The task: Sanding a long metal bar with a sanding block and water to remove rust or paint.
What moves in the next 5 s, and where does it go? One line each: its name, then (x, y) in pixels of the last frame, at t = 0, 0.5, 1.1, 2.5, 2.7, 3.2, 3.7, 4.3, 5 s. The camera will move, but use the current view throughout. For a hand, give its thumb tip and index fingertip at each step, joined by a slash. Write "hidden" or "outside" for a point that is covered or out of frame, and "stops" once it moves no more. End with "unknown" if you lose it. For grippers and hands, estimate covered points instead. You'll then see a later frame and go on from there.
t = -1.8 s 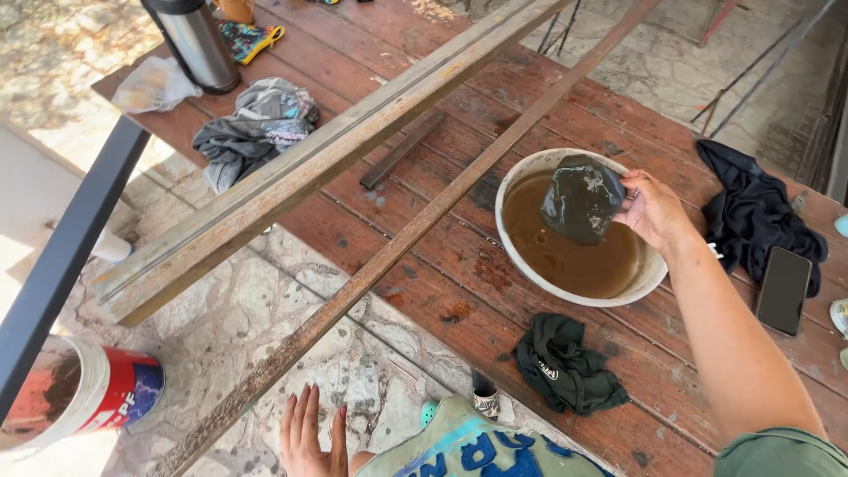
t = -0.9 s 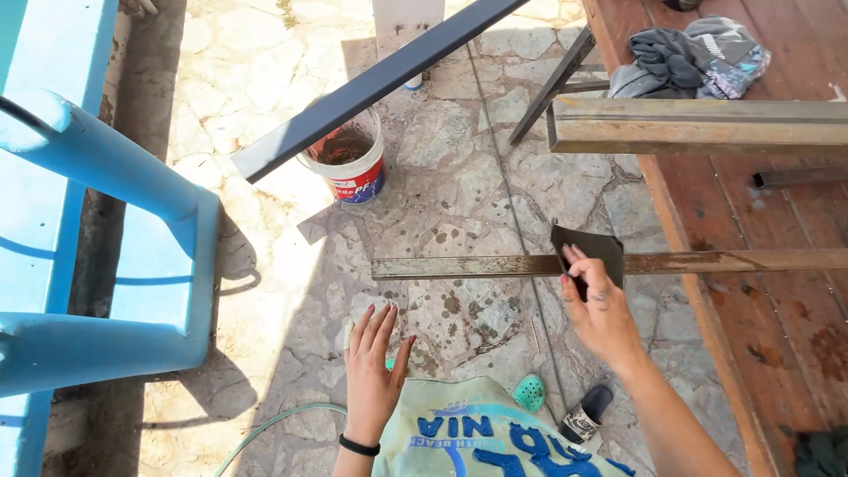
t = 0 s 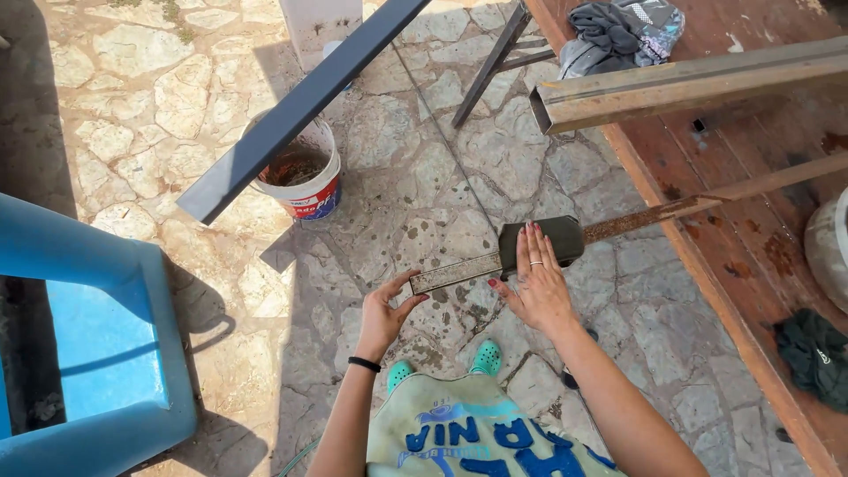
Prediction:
dark sandpaper sheet: (541, 245) (532, 256) (492, 258) (470, 294) (510, 253) (499, 277) (547, 248) (515, 277) (495, 266)
left hand: (428, 297)/(419, 269) (429, 299)/(419, 272) (421, 299)/(416, 273) (420, 299)/(415, 272) (417, 295)/(408, 268) (418, 283)/(396, 281) (429, 271)/(431, 260) (427, 270)/(433, 259) (418, 276)/(426, 263)
right hand: (491, 284)/(521, 233) (510, 255)/(546, 225) (443, 241)/(491, 218) (420, 328)/(458, 263) (454, 282)/(500, 227) (452, 316)/(496, 246) (505, 288)/(547, 226) (469, 321)/(503, 246) (438, 313)/(475, 237)

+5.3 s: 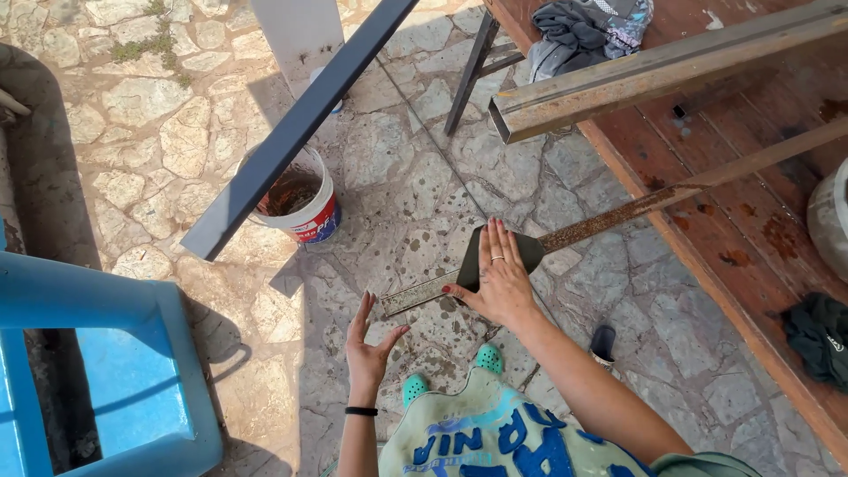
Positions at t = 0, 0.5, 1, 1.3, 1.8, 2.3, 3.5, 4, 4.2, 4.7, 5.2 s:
dark sandpaper sheet: (497, 257) (438, 312) (444, 294) (501, 273) (520, 251) (492, 276) (542, 257) (562, 238) (480, 267) (474, 283) (459, 287)
left hand: (408, 329)/(366, 292) (401, 322)/(387, 300) (399, 326)/(387, 296) (402, 325)/(390, 300) (396, 321)/(385, 294) (414, 327)/(392, 279) (440, 317)/(418, 269) (438, 318)/(417, 272) (436, 315)/(416, 268) (432, 329)/(417, 266) (425, 328)/(416, 267)
right hand: (440, 294)/(483, 232) (385, 364)/(418, 283) (394, 324)/(429, 264) (461, 302)/(506, 252) (468, 266)/(513, 218) (439, 322)/(469, 247) (513, 318)/(521, 241) (518, 285)/(537, 217) (439, 311)/(461, 243) (437, 334)/(449, 276) (413, 339)/(441, 277)

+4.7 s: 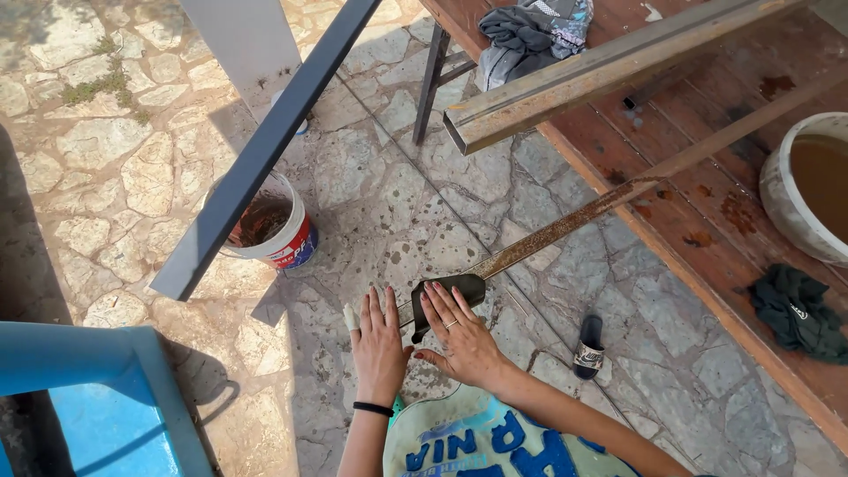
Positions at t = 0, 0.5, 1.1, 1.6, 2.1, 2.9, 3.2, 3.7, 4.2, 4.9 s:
dark sandpaper sheet: (445, 299) (431, 305) (516, 253) (455, 286) (484, 279) (506, 263) (459, 301) (508, 262) (443, 295) (450, 300)
right hand: (413, 356)/(419, 296) (390, 364)/(412, 297) (465, 287)/(502, 235) (409, 347)/(430, 268) (452, 347)/(465, 272) (473, 332)/(491, 259) (432, 375)/(437, 292) (466, 322)/(489, 253) (411, 363)/(416, 287) (421, 368)/(424, 291)

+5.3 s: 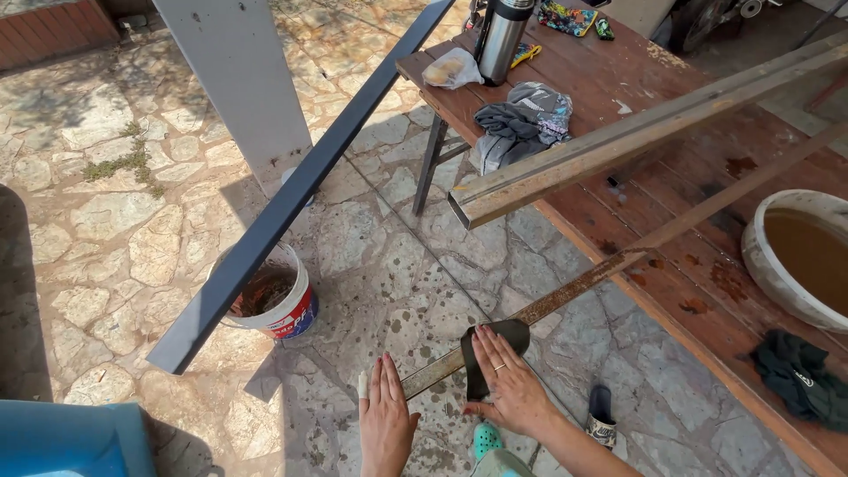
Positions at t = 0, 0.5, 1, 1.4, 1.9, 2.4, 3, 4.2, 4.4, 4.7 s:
dark sandpaper sheet: (493, 350) (512, 319) (484, 359) (481, 352) (500, 340) (413, 393) (490, 354) (468, 364) (516, 317) (546, 305)
left hand: (420, 417)/(389, 358) (422, 418)/(385, 361) (418, 418)/(384, 360) (410, 417)/(385, 359) (414, 422)/(388, 360) (355, 435)/(340, 388) (336, 435)/(329, 394) (393, 455)/(365, 387) (417, 435)/(396, 371) (431, 416)/(412, 353)
right hand: (460, 410)/(473, 336) (461, 365)/(497, 302) (433, 420)/(455, 335) (448, 437)/(465, 353) (466, 403)/(484, 335) outside/(391, 393) (440, 386)/(472, 335) (425, 436)/(448, 361) (461, 351)/(493, 297) (501, 352)/(526, 293)

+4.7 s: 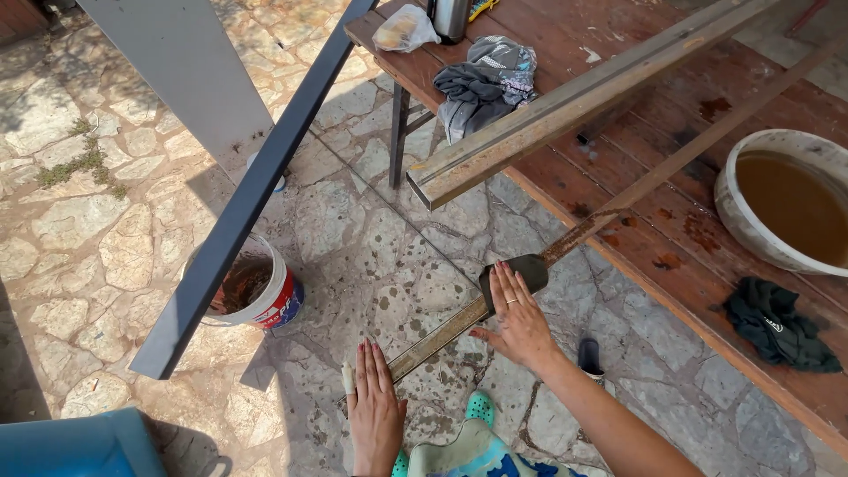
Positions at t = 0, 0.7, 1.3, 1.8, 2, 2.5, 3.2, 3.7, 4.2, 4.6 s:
dark sandpaper sheet: (511, 281) (493, 299) (508, 288) (471, 339) (507, 290) (473, 322) (445, 330) (452, 352) (501, 301) (511, 289)
left hand: (406, 401)/(376, 346) (397, 382)/(371, 345) (403, 380)/(375, 345) (404, 384)/(374, 347) (405, 388)/(376, 350) (401, 392)/(375, 350) (401, 392)/(375, 349) (412, 397)/(378, 350) (415, 389)/(372, 347) (413, 388)/(366, 347)
right hand: (469, 333)/(491, 270) (469, 380)/(470, 301) (462, 346)/(476, 271) (430, 408)/(437, 326) (463, 344)/(485, 280) (422, 368)/(446, 304) (396, 385)/(409, 316) (425, 426)/(416, 347) (487, 372)/(476, 299) (494, 354)/(480, 285)

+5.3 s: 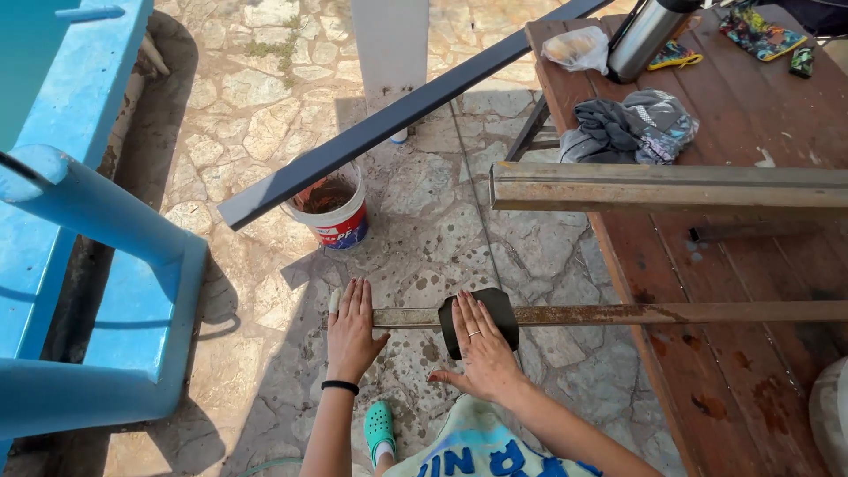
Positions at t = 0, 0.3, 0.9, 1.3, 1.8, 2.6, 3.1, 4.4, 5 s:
dark sandpaper sheet: (478, 322) (465, 316) (520, 305) (518, 306) (474, 311) (447, 327) (502, 329) (494, 314) (472, 325)
left hand: (388, 335)/(366, 282) (385, 330)/(366, 278) (384, 337)/(365, 279) (383, 337)/(365, 280) (380, 336)/(364, 281) (380, 332)/(366, 281) (377, 332)/(365, 283) (382, 332)/(364, 284) (366, 352)/(351, 292)
right hand: (428, 372)/(458, 298) (405, 352)/(444, 288) (460, 293)/(521, 267) (471, 282)/(527, 271) (422, 295)/(476, 273) (386, 360)/(423, 295) (448, 371)/(485, 309) (433, 334)/(482, 283) (407, 363)/(459, 309)

